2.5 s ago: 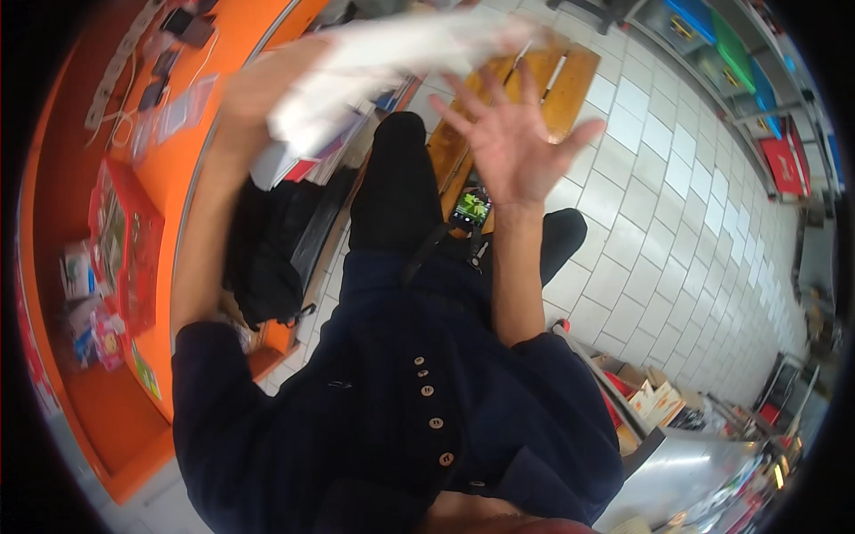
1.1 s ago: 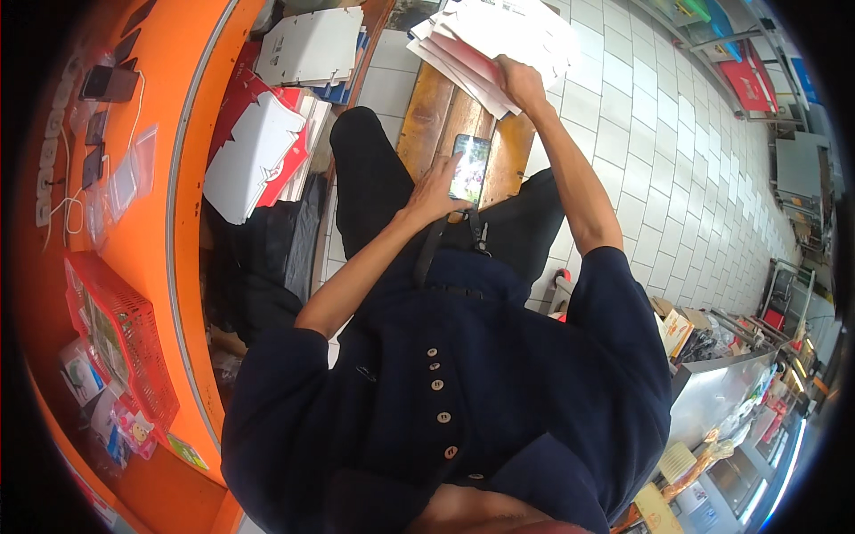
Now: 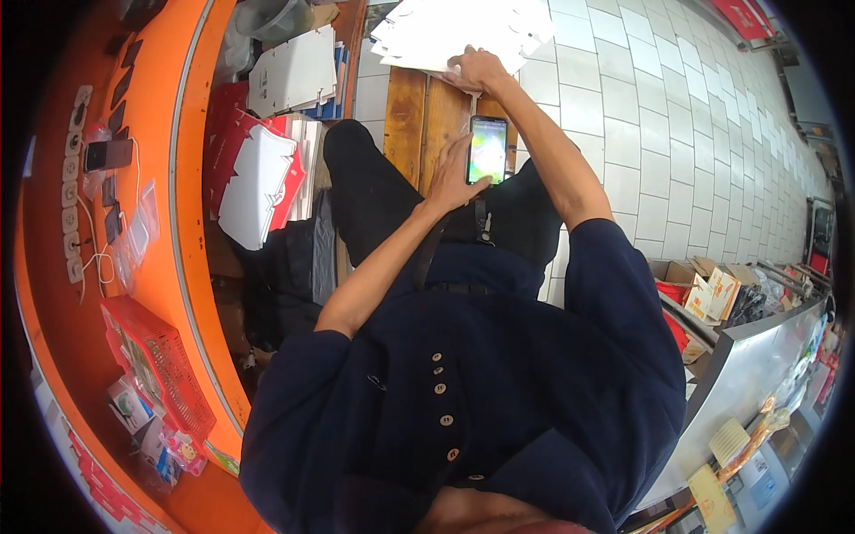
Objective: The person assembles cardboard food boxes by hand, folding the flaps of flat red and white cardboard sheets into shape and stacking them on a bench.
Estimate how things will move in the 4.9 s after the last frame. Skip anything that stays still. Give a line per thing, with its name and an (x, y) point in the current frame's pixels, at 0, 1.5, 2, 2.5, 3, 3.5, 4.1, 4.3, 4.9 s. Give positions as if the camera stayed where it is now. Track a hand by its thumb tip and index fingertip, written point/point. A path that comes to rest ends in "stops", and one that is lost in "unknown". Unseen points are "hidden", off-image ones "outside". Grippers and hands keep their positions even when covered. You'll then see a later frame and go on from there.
stack of flat cardboard box sheets: (461, 29) (450, 31) (461, 48) stops
red and white cardboard food box: hidden (453, 35) (456, 26) (385, 28) (297, 100) (340, 136) (365, 116) (337, 126) (352, 134)
left hand: (486, 180)/(469, 134) (464, 117)/(470, 101) (464, 119)/(474, 98) (344, 59)/(372, 35) (248, 152)/(243, 139) (313, 181)/(322, 146) (323, 168)/(310, 147) (337, 170)/(308, 138) (334, 191)/(318, 157)
right hand: (445, 76)/(457, 60) (507, 99)/(490, 70) (506, 74)/(495, 62) (434, 70)/(410, 54) (346, 192)/(314, 177) (365, 112)/(354, 105) (358, 115)/(335, 127) (348, 132)/(327, 142) (367, 123)/(374, 113)

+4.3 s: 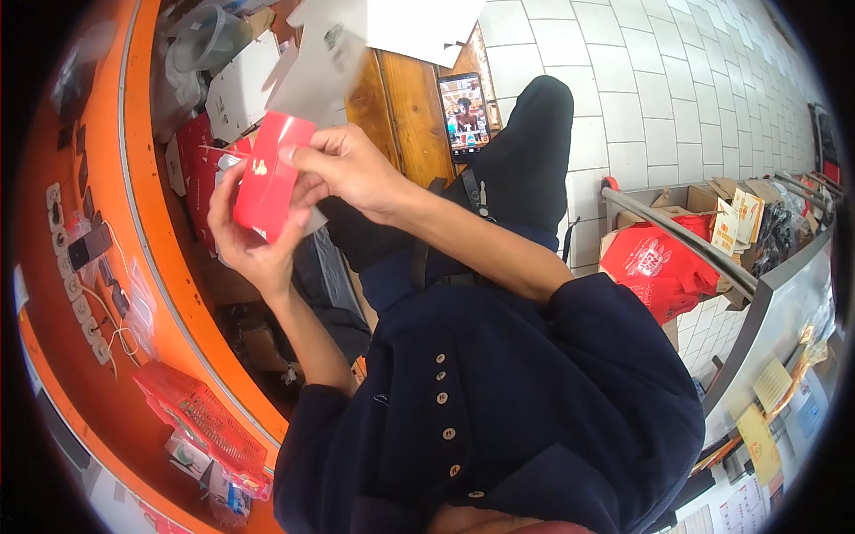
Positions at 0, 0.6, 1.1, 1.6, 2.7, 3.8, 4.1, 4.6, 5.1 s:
red and white cardboard food box: (287, 140) (306, 143) (352, 143) (302, 169) (251, 182) (312, 218) (266, 196) (259, 211) (263, 215)
left hand: (293, 193)/(249, 172) (301, 212)/(266, 188) (298, 203)/(267, 192) (247, 236)/(228, 227) (221, 257)/(217, 232) (317, 212)/(304, 195) (273, 212)/(269, 202) (255, 215)/(243, 213) (268, 224)/(251, 220)
right hand: (288, 151)/(273, 167) (308, 133)/(315, 117) (290, 195)/(286, 176) (324, 143)/(347, 88) (360, 147)/(341, 80) (339, 207)/(312, 189) (342, 167)/(340, 80) (354, 148)/(381, 153) (327, 152)/(305, 211)

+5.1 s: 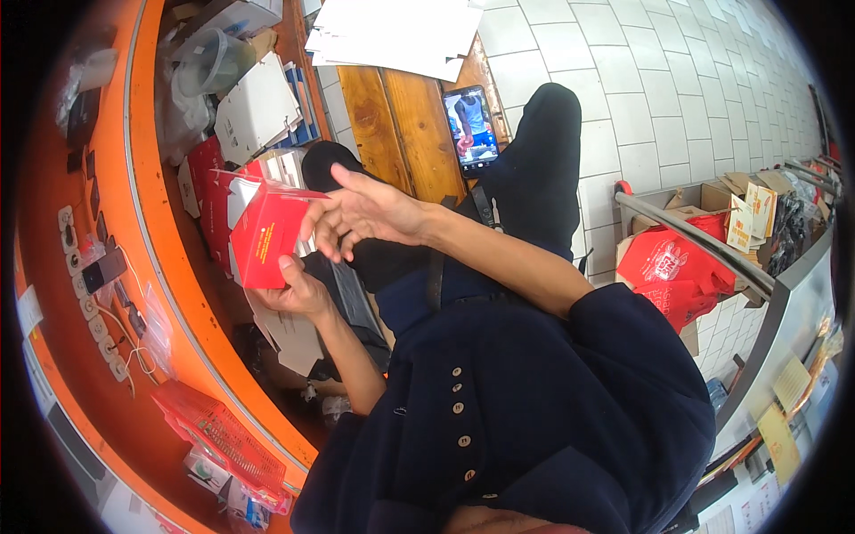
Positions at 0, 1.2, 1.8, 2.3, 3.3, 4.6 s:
red and white cardboard food box: (274, 240) (300, 172) (287, 165) (284, 153) (339, 170) (309, 238)
left hand: (279, 249)/(262, 247) (323, 223)/(319, 195) (310, 197)/(286, 179) (305, 193)/(280, 167) (387, 240)/(347, 197) (290, 244)/(251, 192)
right hand: (332, 179)/(314, 238) (309, 174)/(303, 168) (311, 170)/(300, 154) (311, 174)/(303, 155) (361, 118)/(339, 118) (330, 209)/(306, 174)

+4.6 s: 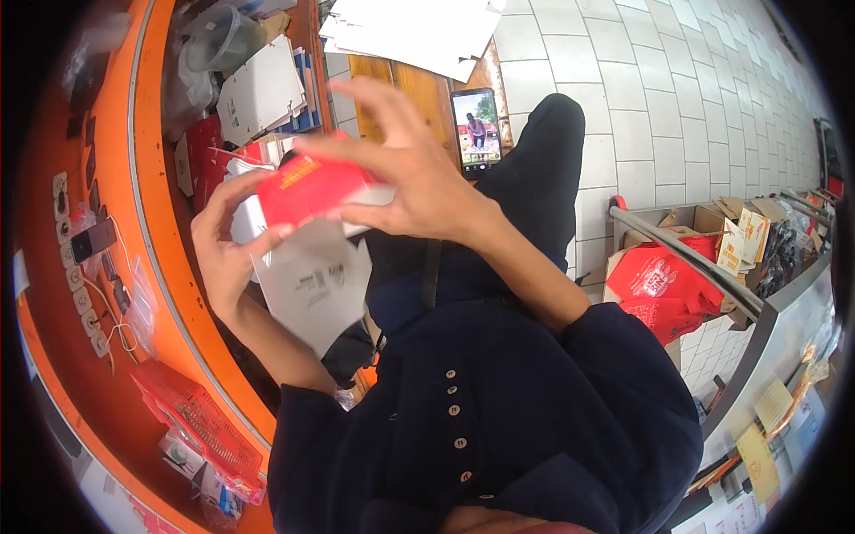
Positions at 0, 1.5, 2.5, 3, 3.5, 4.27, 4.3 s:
red and white cardboard food box: (314, 220) (372, 107) (374, 85) (372, 75) (368, 47) stops
red and white cardboard food box: hidden hidden outside outside (578, 25) (471, 107) (459, 108)
left hand: (290, 226)/(255, 169) (328, 124)/(344, 123) (335, 98)/(342, 101) (317, 93)/(334, 89) (455, 77)/(432, 45) (433, 143)/(431, 112) (424, 161)/(419, 128)
right hand: (335, 193)/(316, 155) (427, 53)/(431, 31) outside (629, 22)/(630, 15) (588, 105)/(587, 89) (556, 117)/(510, 66) (523, 111)/(486, 76)

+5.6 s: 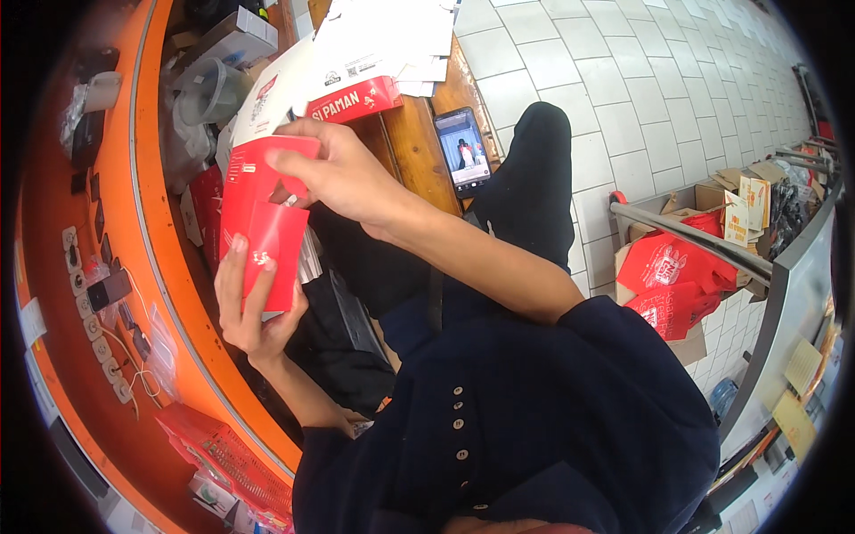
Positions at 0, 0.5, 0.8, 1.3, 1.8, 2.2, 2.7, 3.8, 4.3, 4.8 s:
red and white cardboard food box: (267, 194) (300, 200) (315, 206) (239, 211) (292, 261) (234, 243) (260, 233) (290, 212) (284, 237) (293, 271)
left hand: (288, 277)/(263, 256) (271, 287)/(219, 300) (265, 270)/(230, 270) (207, 305)/(196, 280) (274, 264)/(263, 253) (243, 250)/(229, 240) (267, 241)/(251, 223) (264, 256)/(235, 246) (265, 254)/(223, 247) (257, 266)/(237, 240)
right hand: (262, 158)/(266, 155) (237, 248)/(247, 242) (276, 264)/(264, 243) (277, 206)/(285, 140) (306, 229)/(292, 217) (287, 174)/(283, 214) (266, 217)/(286, 214) (262, 220)/(252, 229) (272, 224)/(272, 226) (288, 235)/(277, 215)

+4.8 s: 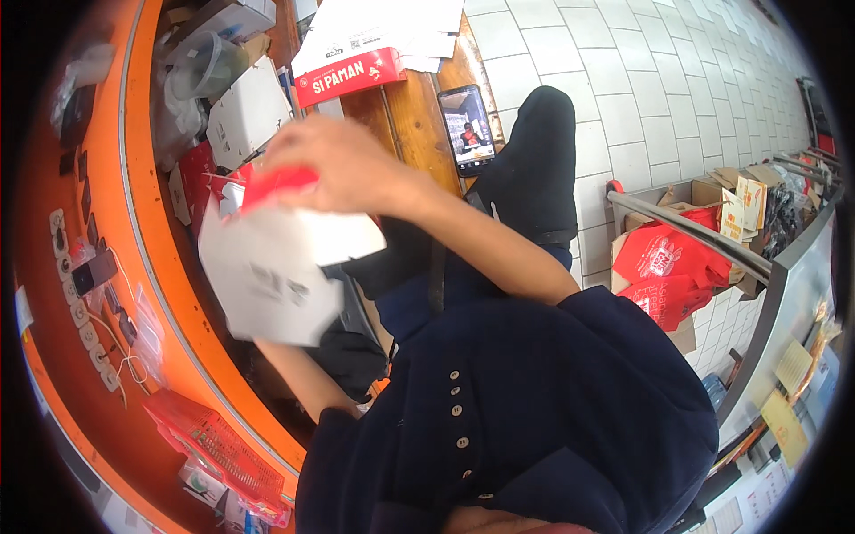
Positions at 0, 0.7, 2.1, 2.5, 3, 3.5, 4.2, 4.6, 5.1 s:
red and white cardboard food box: (287, 247) (308, 34) (355, 78) (354, 79) (354, 77) (354, 75) (355, 74) (353, 74) (348, 80)
left hand: (248, 241)/(228, 214) (253, 61)/(255, 45) (352, 134)/(308, 105) (344, 135)/(325, 108) (342, 140)/(329, 122) (344, 138)/(334, 132) (341, 134)/(330, 133) (339, 136)/(329, 131) (331, 125)/(314, 109)
right hand: (285, 207)/(273, 185) outside (414, 110)/(394, 36) (403, 105)/(390, 44) (416, 101)/(399, 63) (421, 97)/(406, 78) (424, 96)/(404, 72) (425, 99)/(414, 70) (397, 86)/(412, 66)

